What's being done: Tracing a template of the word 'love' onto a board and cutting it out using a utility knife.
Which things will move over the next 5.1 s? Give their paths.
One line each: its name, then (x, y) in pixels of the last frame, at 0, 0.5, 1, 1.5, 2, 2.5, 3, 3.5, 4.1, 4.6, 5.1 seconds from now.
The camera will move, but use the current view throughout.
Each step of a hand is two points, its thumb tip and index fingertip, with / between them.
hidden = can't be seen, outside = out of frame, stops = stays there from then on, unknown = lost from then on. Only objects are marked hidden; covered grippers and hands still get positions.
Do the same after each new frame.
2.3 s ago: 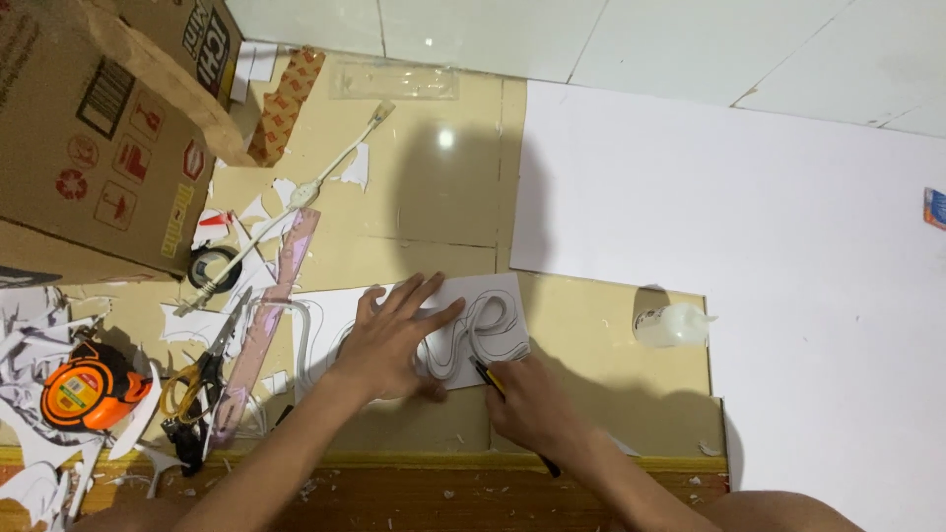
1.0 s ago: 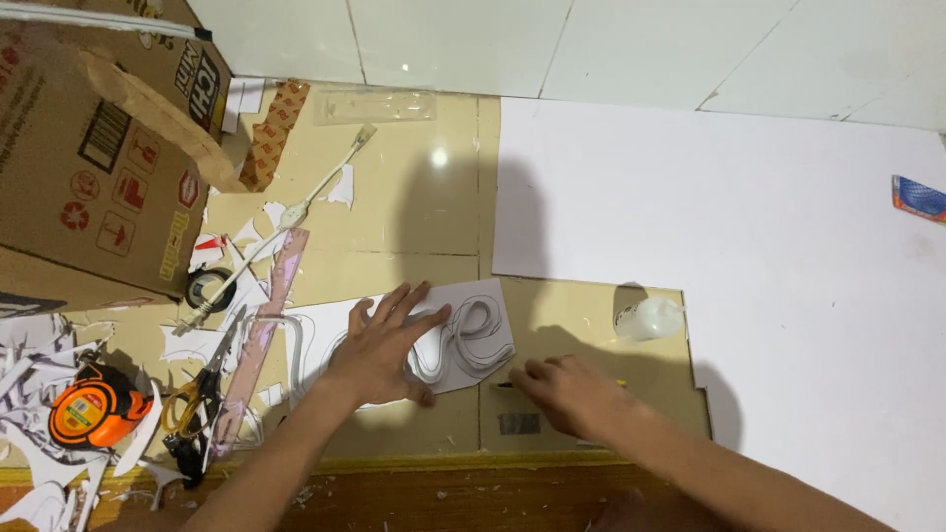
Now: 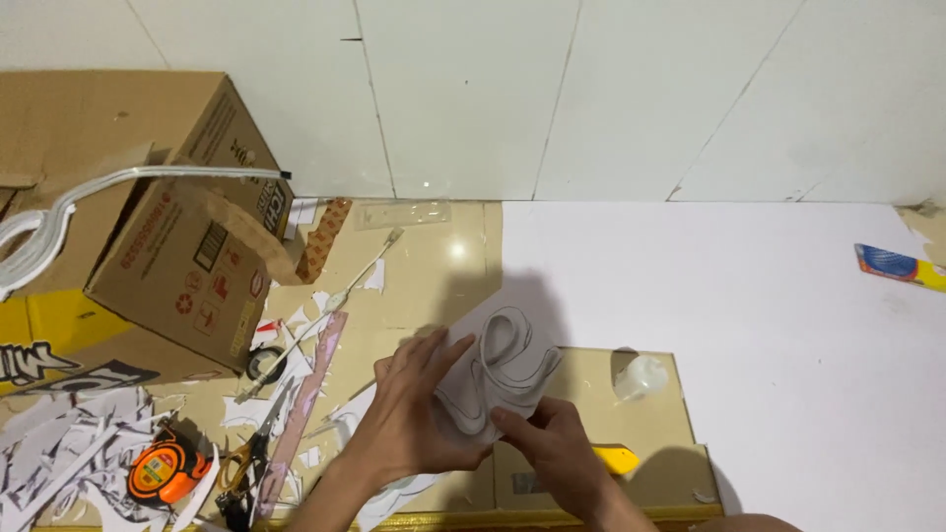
white foam board with 'love' lettering: (443, 406) (445, 409) (439, 424) (454, 433) (453, 423) (452, 422) (455, 419) (460, 415) (471, 420) (425, 406) (397, 417)
left hand: (481, 450)/(471, 339) (494, 463)/(456, 332) (481, 461)/(450, 338) (484, 484)/(478, 345) (499, 462)/(462, 344) (506, 468)/(460, 342) (506, 471)/(474, 344) (507, 472)/(474, 343) (515, 483)/(470, 346) (381, 460)/(400, 409) (350, 523)/(397, 437)
right hand: (501, 419)/(489, 408) (508, 406)/(493, 397) (497, 414)/(483, 409) (499, 421)/(467, 413) (505, 417)/(485, 392) (511, 413)/(487, 390) (518, 414)/(492, 385) (516, 414)/(489, 388) (518, 401)/(489, 387) (500, 431)/(513, 424) (486, 497)/(483, 487)

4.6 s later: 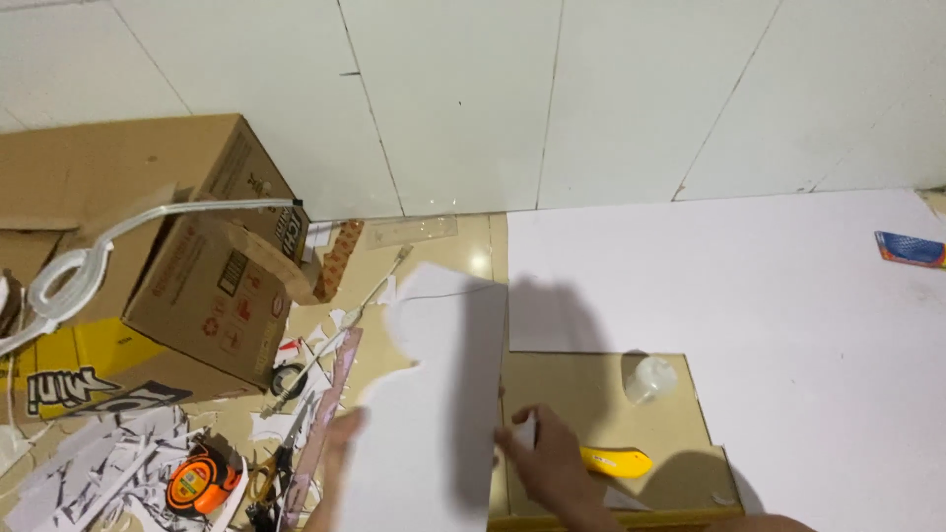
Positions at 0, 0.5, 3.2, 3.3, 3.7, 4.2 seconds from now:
white foam board with 'love' lettering: (429, 414) (393, 425) (413, 437) (414, 438) (401, 435) (404, 437)
yellow and black utility knife: (608, 461) (608, 461) hidden (541, 471) (498, 446) (500, 453)
left hand: (389, 469)/(407, 418) (346, 528)/(395, 444) (471, 500)/(415, 383) (469, 498)/(414, 385) (456, 488)/(404, 379) (458, 498)/(413, 385)
right hand: (499, 437)/(512, 430) (492, 503)/(490, 493) unknown

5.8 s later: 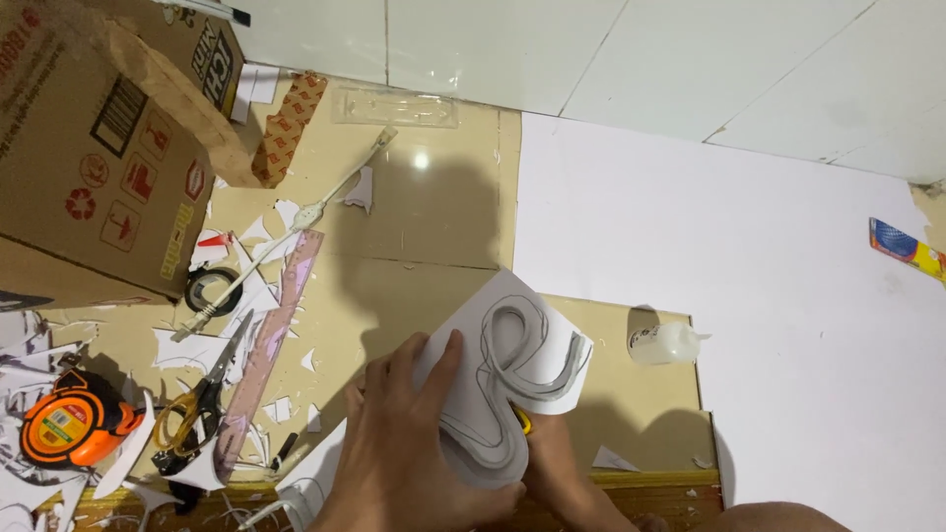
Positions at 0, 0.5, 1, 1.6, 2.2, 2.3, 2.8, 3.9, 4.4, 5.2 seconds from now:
white foam board with 'love' lettering: (443, 406) (470, 419) (509, 414) (482, 402) (504, 409) (502, 409) (512, 415) (428, 341) (424, 320) (417, 318)
yellow and black utility knife: hidden hidden (535, 416) (576, 412) (583, 420) (582, 421) (598, 413) (605, 411) (523, 416) (490, 418)
left hand: (511, 485)/(455, 342) (507, 492)/(469, 355) (524, 495)/(507, 364) (497, 453)/(475, 359) (531, 479)/(497, 353) (536, 474)/(493, 351) (587, 503)/(527, 353) (441, 404)/(496, 320) (414, 389)/(475, 315) (444, 360)/(434, 336)

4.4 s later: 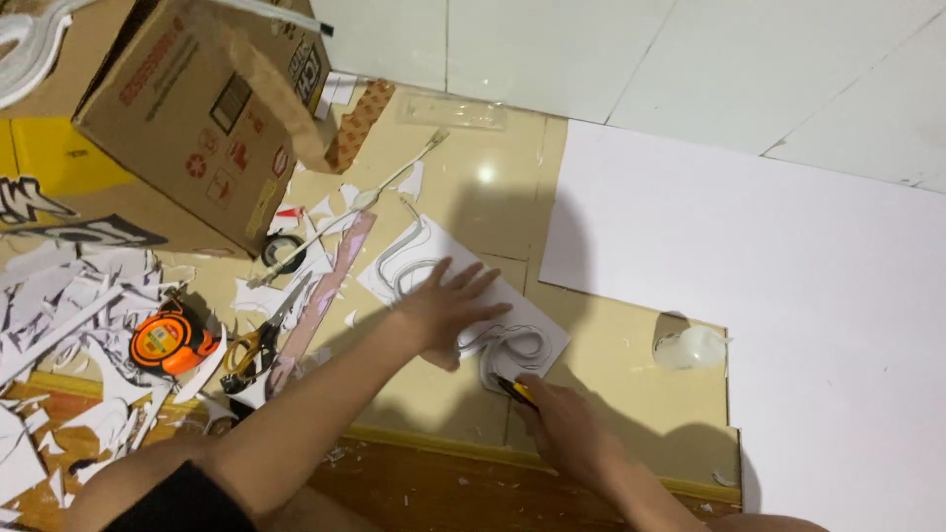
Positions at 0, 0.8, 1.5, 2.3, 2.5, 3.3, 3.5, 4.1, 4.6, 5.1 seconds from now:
yellow and black utility knife: (538, 403) (508, 401) (502, 404) (520, 410) (522, 408) (571, 382) (539, 381) (540, 374) (528, 373) (537, 373)
small curved white foam offcut: hidden hidden hidden hidden hidden hidden hidden (482, 371) (477, 365) (411, 366)
left hand: (443, 366)/(506, 307) (473, 344)/(467, 322) (473, 350)/(479, 319) (479, 349)/(473, 336) (481, 354)/(476, 333) (486, 356)/(494, 329) (488, 351)/(504, 337) (471, 384)/(467, 362) (476, 384)/(476, 372) (442, 375)/(441, 369)
right hand: (522, 406)/(520, 387) (494, 405)/(500, 400) (488, 404)/(495, 408) (518, 407)/(518, 417) (522, 410)/(524, 424) (550, 390)/(547, 376) (521, 400)/(525, 363) (528, 390)/(525, 367) (526, 399)/(516, 358) (529, 391)/(522, 359)

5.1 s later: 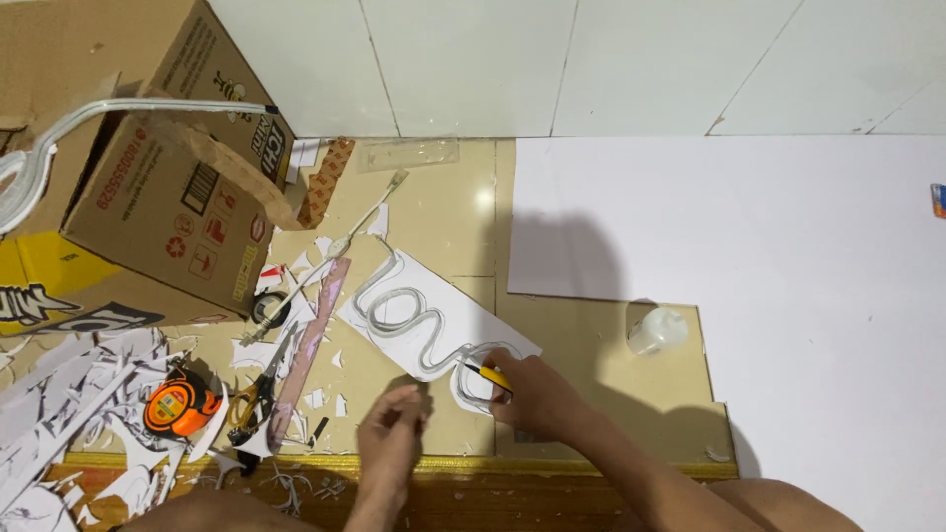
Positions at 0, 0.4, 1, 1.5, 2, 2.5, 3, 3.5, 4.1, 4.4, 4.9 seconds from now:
white foam board with 'love' lettering: (435, 330) (435, 335) (435, 335) (438, 334) (449, 332) (450, 337) (457, 341) stops
yellow and black utility knife: (506, 384) (525, 360) (535, 351) (539, 358) (529, 419) (543, 388) (537, 403) (525, 396) (523, 409) stops
small curved white foam offcut: (390, 396) (342, 404) hidden hidden hidden hidden hidden hidden hidden hidden hidden
left hand: (419, 400)/(419, 395) (322, 403)/(320, 406) (470, 404)/(447, 392) (460, 407)/(449, 393) (461, 420)/(453, 339) (505, 389)/(452, 350) (493, 394)/(490, 351) (495, 380)/(492, 354) (497, 380)/(492, 356) (499, 382)/(494, 359) (501, 383)/(496, 362)
right hand: (500, 403)/(490, 372) (506, 366)/(507, 365) (523, 356)/(520, 345) (531, 364)/(532, 363) (511, 411)/(508, 393) (533, 399)/(530, 368) (529, 407)/(521, 370) (517, 399)/(511, 369) (518, 403)/(516, 376) (518, 406)/(511, 385) (522, 411)/(517, 382)

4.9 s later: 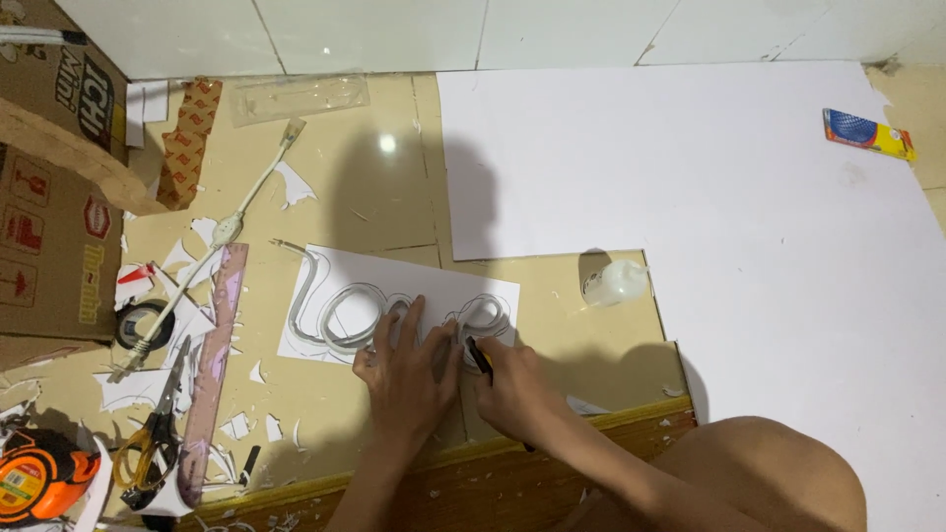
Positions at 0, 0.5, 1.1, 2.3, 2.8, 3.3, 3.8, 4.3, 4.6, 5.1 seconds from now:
white foam board with 'love' lettering: (396, 309) (396, 309) (396, 309) (396, 309) (396, 309) (396, 309) (370, 341) stops
yellow and black utility knife: (495, 383) (508, 368) (526, 353) (566, 333) (574, 336) (576, 349) (550, 381) (506, 392) (505, 394) (499, 399)
left hand: (461, 352)/(452, 331) (463, 352)/(453, 329) (463, 352)/(454, 329) (469, 353)/(453, 330) (468, 352)/(454, 328) (478, 363)/(451, 327) (482, 359)/(436, 298) (475, 349)/(447, 289) stops
right hand: (490, 380)/(478, 349) (500, 383)/(484, 346) (527, 361)/(497, 348) (568, 341)/(513, 341) (575, 332)/(523, 336) (570, 353)/(541, 310) (545, 381)/(545, 347) (501, 384)/(508, 358) (496, 384)/(502, 355) (492, 393)/(488, 396)

